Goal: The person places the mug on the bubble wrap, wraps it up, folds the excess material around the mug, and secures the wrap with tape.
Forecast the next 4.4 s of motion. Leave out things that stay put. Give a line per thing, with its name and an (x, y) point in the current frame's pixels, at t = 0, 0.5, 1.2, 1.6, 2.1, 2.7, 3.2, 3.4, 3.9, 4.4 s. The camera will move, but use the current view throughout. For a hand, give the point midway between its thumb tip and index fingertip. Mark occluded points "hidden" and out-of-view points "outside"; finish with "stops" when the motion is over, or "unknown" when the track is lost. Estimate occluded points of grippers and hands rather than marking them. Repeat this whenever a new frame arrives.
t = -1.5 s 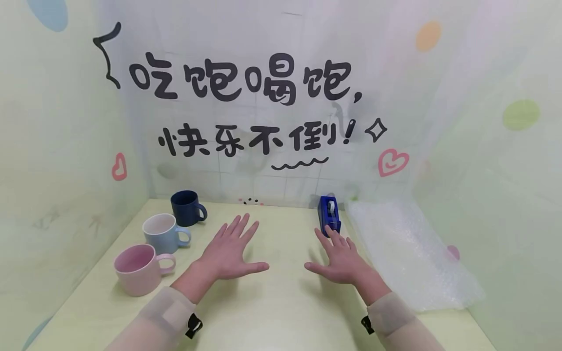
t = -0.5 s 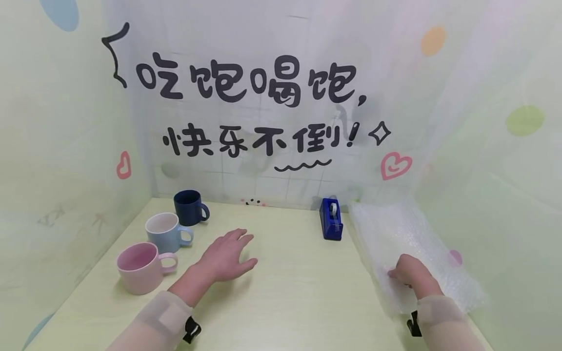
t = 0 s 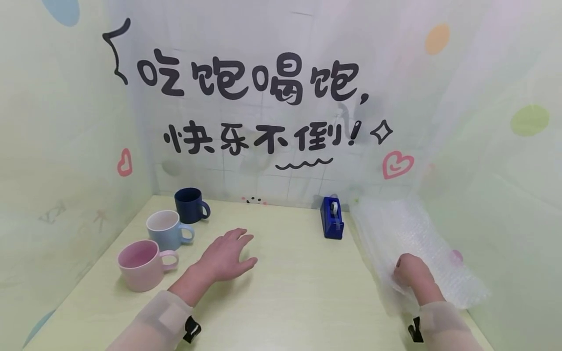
bubble wrap sheet: (415, 251) (411, 244) (360, 233) (316, 240) (283, 257) (280, 267) (278, 269) stops
left hand: (246, 248) (244, 246) (240, 232) (236, 214) (247, 258) (238, 268) stops
right hand: (391, 270) (388, 254) (345, 261) (326, 267) (311, 282) (313, 267) (311, 271) stops

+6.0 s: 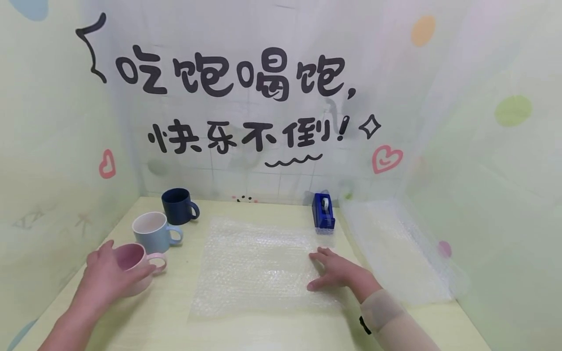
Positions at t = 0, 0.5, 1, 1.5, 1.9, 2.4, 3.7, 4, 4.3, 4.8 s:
pink mug: (132, 267) (128, 267) (135, 260) (216, 224) (266, 237) (278, 244) (280, 250) stops
left hand: (124, 251) (119, 261) (132, 251) (210, 220) (258, 230) (273, 236) (274, 249) stops

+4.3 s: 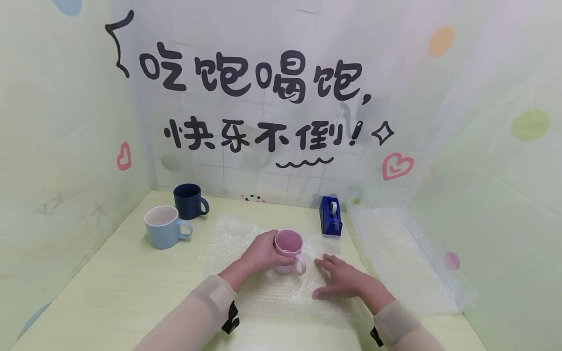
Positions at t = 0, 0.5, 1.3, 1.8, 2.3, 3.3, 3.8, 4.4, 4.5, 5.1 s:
bubble wrap sheet: (279, 272) (279, 272) (278, 272) (275, 274) (271, 274) (263, 274) (278, 279) (282, 282) stops
left hand: (282, 251) (282, 251) (282, 252) (282, 251) (281, 252) (216, 227) (257, 227) (271, 244) (270, 245) (273, 251)
right hand: (308, 274) (332, 245) (320, 241) (290, 245) (289, 249) (288, 251) (288, 251) (293, 252) (292, 252) (288, 250)

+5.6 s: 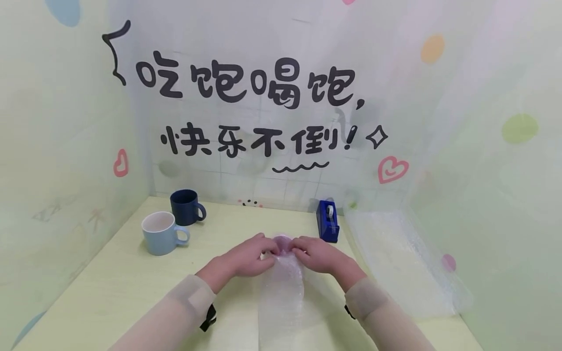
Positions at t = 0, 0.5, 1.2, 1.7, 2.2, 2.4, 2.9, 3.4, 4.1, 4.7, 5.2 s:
bubble wrap sheet: (282, 288) (284, 289) (285, 289) (283, 289) (288, 284) (286, 277) (279, 266) stops
left hand: (269, 257) (269, 256) (270, 257) (269, 258) (269, 258) (268, 259) (272, 249) (269, 259) (267, 240) (267, 254) (265, 256)
right hand: (284, 250) (283, 250) (281, 250) (276, 299) (272, 326) (269, 310) (270, 253) (271, 241) (278, 263) (276, 263) (273, 263)

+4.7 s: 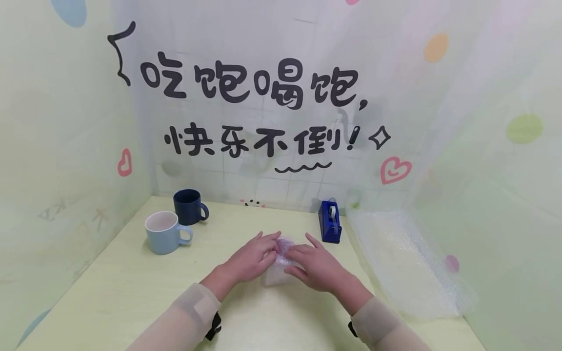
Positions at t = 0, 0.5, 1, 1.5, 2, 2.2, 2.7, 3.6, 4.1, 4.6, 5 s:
left hand: (269, 254) (268, 256) (274, 262) (275, 264) (263, 253) (262, 247) (266, 245) (269, 250) stops
right hand: (279, 263) (276, 263) (275, 262) (288, 252) (285, 256) (280, 257) (274, 259) (270, 306) (271, 248) (276, 242) (275, 242)

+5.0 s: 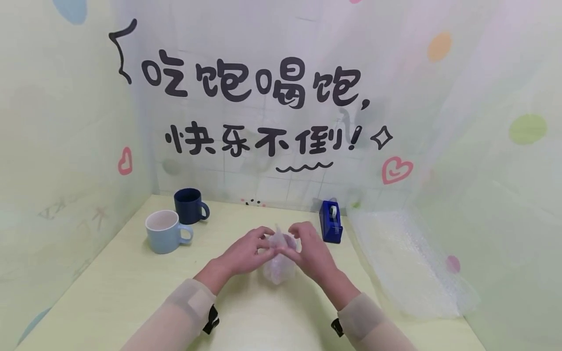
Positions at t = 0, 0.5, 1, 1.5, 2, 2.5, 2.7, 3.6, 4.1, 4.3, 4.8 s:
right hand: (276, 242) (274, 256) (274, 257) (273, 258) (274, 258) (276, 258) (282, 249) (331, 224) (327, 218) (329, 218) (328, 224)

